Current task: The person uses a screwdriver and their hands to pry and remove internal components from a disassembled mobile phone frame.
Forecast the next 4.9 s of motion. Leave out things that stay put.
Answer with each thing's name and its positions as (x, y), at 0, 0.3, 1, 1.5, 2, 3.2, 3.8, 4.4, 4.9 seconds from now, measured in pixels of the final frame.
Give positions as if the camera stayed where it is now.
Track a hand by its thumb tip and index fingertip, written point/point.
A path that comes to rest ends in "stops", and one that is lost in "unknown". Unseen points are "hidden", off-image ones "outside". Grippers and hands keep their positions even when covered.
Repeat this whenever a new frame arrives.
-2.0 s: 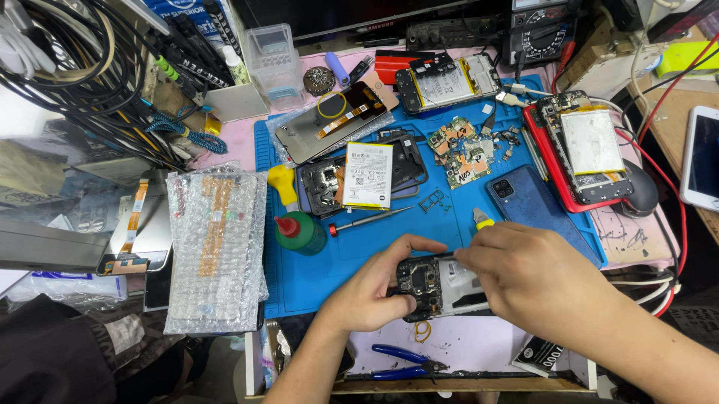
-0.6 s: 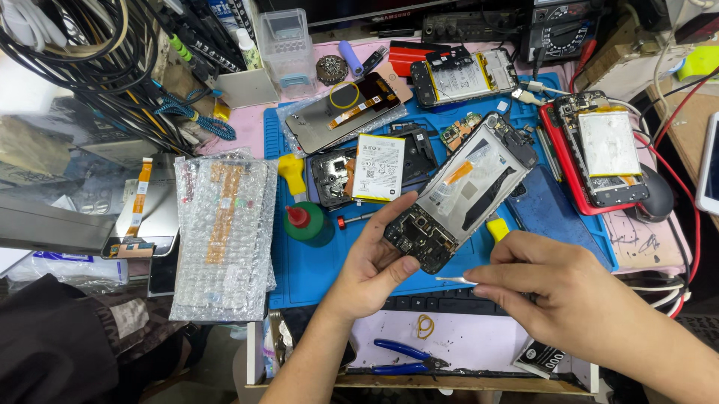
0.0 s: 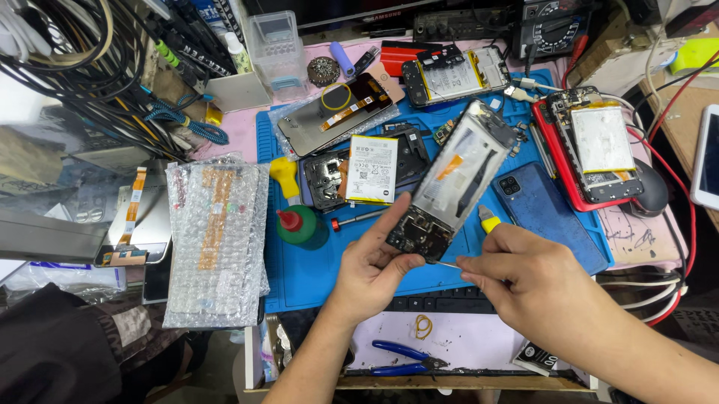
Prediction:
phone midframe chassis: (454, 182) (432, 170) (439, 166) (429, 167) (412, 154) (449, 279) (437, 306) (445, 298) (459, 297)
black phone motherboard: (420, 235) (404, 223) (409, 230) (403, 229) (393, 221) (418, 250) (418, 260) (419, 260) (427, 267)
thin metal pry tool: (456, 266) (452, 261) (457, 263) (453, 263) (438, 255) hidden hidden hidden (502, 262)
clear plastic film with orange tab: (454, 174) (427, 160) (434, 162) (424, 161) (405, 151) (468, 292) (450, 323) (461, 310) (481, 305)
left hand: (418, 260)/(401, 199) (408, 249)/(378, 186) (412, 254)/(384, 194) (409, 254)/(376, 193) (399, 245)/(360, 192) (404, 260)/(409, 216) (407, 252)/(419, 247) (410, 235)/(422, 263) (411, 243)/(405, 275)
right hand: (468, 281)/(457, 261) (459, 273)/(455, 257) (462, 276)/(459, 259) (457, 277)/(459, 263) (442, 269)/(452, 266) (464, 269)/(471, 271) (453, 288)/(452, 284) (459, 276)/(444, 275) (475, 269)/(456, 271)

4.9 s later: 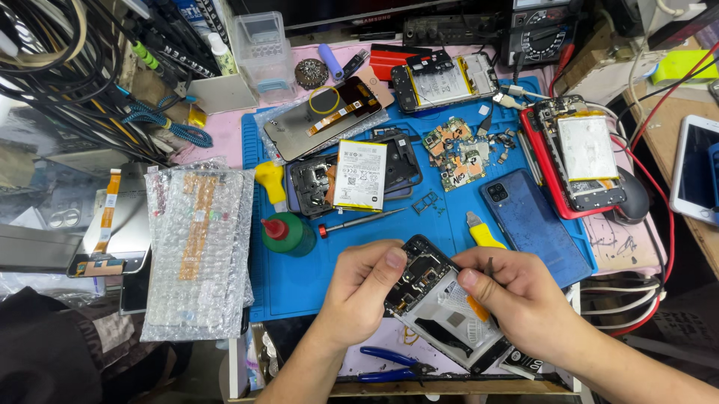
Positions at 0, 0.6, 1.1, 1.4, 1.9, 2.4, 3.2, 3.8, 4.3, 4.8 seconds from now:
phone midframe chassis: (447, 306) (451, 302) (454, 296) (452, 294) (467, 267) (474, 248) (500, 218) (541, 203) (486, 228) (437, 235)
black phone motherboard: (415, 276) (418, 260) (423, 254) (423, 256) (412, 278) (429, 267) (370, 266) (398, 232) (403, 219) hidden
thin metal pry tool: (490, 269) (496, 255) (502, 254) (503, 258) (510, 227) (523, 221) hidden hidden hidden (513, 249)
clear plastic film with orange tab: (469, 314) (473, 308) (478, 304) (478, 304) (481, 275) (484, 260) (512, 241) (553, 231) (500, 247) (431, 256)
left hand: (398, 253)/(393, 285) (364, 257)/(406, 259) (379, 265)/(412, 265) (376, 266)/(406, 277) (378, 242)/(417, 217) (418, 254)/(424, 227) (376, 260)/(378, 248) (394, 258)/(412, 242) (380, 266)/(402, 241) (418, 237)/(421, 196)
right hand: (463, 277)/(444, 279) (469, 263)/(453, 261) (476, 258)/(458, 257) (475, 261)/(459, 260) (481, 228)/(465, 237) (495, 219)/(478, 223) (538, 199)/(523, 195) (593, 184)/(577, 178) (522, 207)/(509, 203) (483, 237)/(454, 215)

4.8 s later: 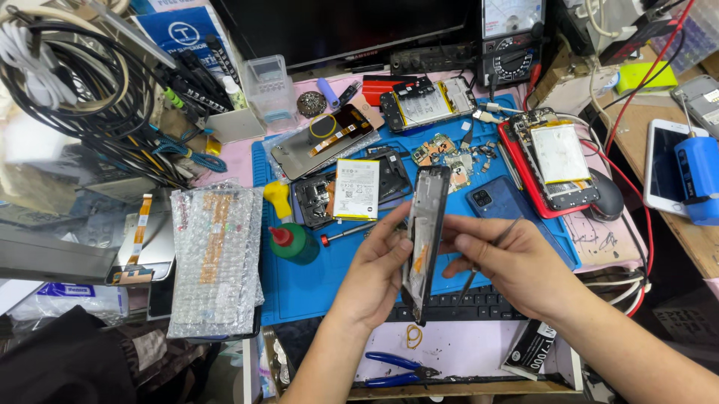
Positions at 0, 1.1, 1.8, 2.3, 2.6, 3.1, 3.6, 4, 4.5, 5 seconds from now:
phone midframe chassis: (425, 241) (408, 220) (407, 222) (405, 250) (403, 256) (425, 275) (404, 255) (376, 257) (418, 206) (399, 232)
clear plastic film with orange tab: (420, 260) (421, 238) (421, 234) (420, 258) (414, 260) (415, 271) (387, 256) (340, 298) hidden hidden
left hand: (408, 244)/(410, 208) (407, 245)/(380, 226) (440, 262)/(423, 262) (430, 277)/(416, 283) (425, 291)/(409, 298) (433, 293)/(435, 278) (384, 249)/(375, 254) (320, 295)/(292, 298) (407, 395)/(388, 395) (388, 326)/(372, 273)
right hand: (463, 240)/(438, 222) (446, 263)/(439, 254) (451, 251)/(446, 243) (452, 250)/(453, 241) (451, 252)/(450, 245) (454, 259)/(442, 258) (450, 264)/(436, 254) (459, 260)/(448, 252) (483, 228)/(468, 219) (461, 252)/(443, 241)

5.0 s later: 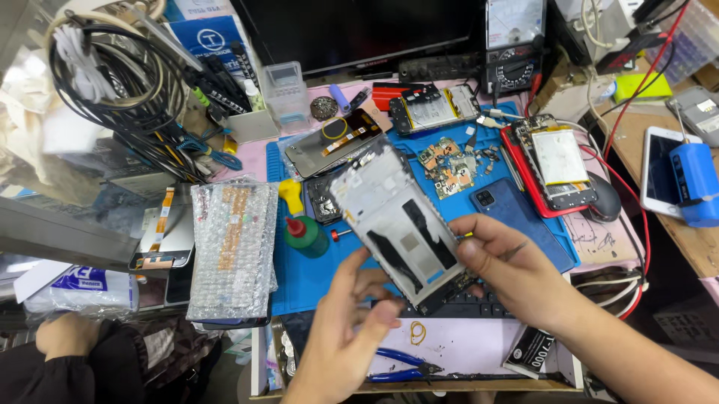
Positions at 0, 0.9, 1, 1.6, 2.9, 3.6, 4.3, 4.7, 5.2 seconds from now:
phone midframe chassis: (402, 227) (436, 288) (434, 287) (380, 243) (407, 252) (423, 271) (423, 270) stops
thin metal pry tool: hidden (524, 270) (524, 268) (502, 165) hidden (500, 183) stops
left hand: (392, 314)/(376, 265) (428, 337)/(417, 274) (427, 333)/(420, 271) (368, 278)/(370, 242) (376, 262)/(410, 253) (385, 271)/(395, 247) (397, 291)/(400, 265) (397, 296)/(398, 280) (400, 298)/(397, 276)
right hand: (462, 245)/(445, 235) (466, 261)/(468, 273) (464, 258)/(466, 270) (519, 186)/(508, 168) (470, 225)/(471, 164) (463, 239)/(456, 226) (460, 243)/(452, 226) (462, 245)/(452, 230) (463, 252)/(455, 237)

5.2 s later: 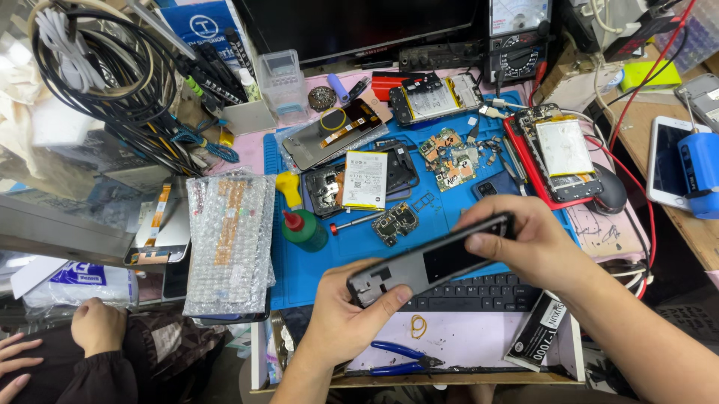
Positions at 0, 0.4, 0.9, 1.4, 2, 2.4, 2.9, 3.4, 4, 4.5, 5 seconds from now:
phone midframe chassis: (431, 260) (412, 256) (427, 237) (448, 215) (448, 217) (447, 215) (457, 203) (458, 204) (455, 210) (487, 187) (406, 261)
left hand: (403, 291)/(401, 269) (381, 280)/(395, 257) (362, 264)/(351, 228) (434, 298)/(431, 268) (425, 284)/(430, 277) (419, 287)/(423, 282) (411, 282)/(419, 259) (435, 294)/(440, 251) (423, 291)/(436, 254) (423, 299)/(430, 258) (362, 296)/(364, 264)
right hand: (468, 247)/(460, 231) (467, 247)/(447, 236) (492, 231)/(475, 218) (497, 218)/(491, 201) (495, 221)/(489, 200) (497, 219)/(491, 201) (503, 212)/(501, 192) (504, 212)/(500, 193) (503, 217)/(499, 199) (528, 201)/(527, 180) (469, 271)/(451, 265)

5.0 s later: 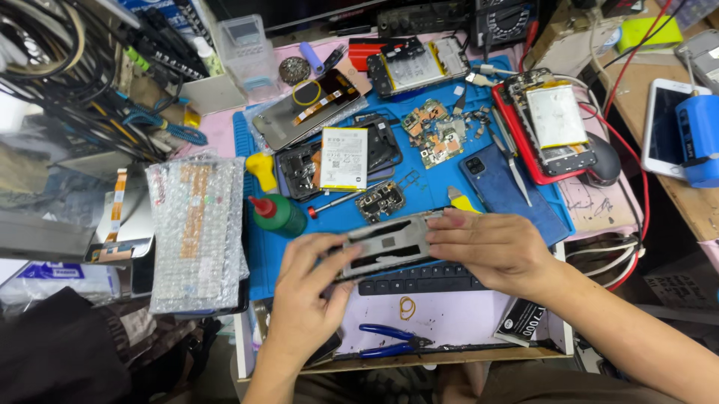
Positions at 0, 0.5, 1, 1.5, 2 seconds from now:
phone midframe chassis: (390, 242) (381, 235) (383, 238) (390, 249) (427, 235)
left hand: (345, 282)/(345, 248) (335, 266)/(348, 241) (345, 278)/(353, 248) (358, 289)/(346, 240) (373, 281)/(352, 214)
right hand: (456, 249)/(437, 245) (437, 259)/(419, 239) (432, 260)/(421, 236) (438, 278)/(419, 211) (469, 269)/(453, 212)

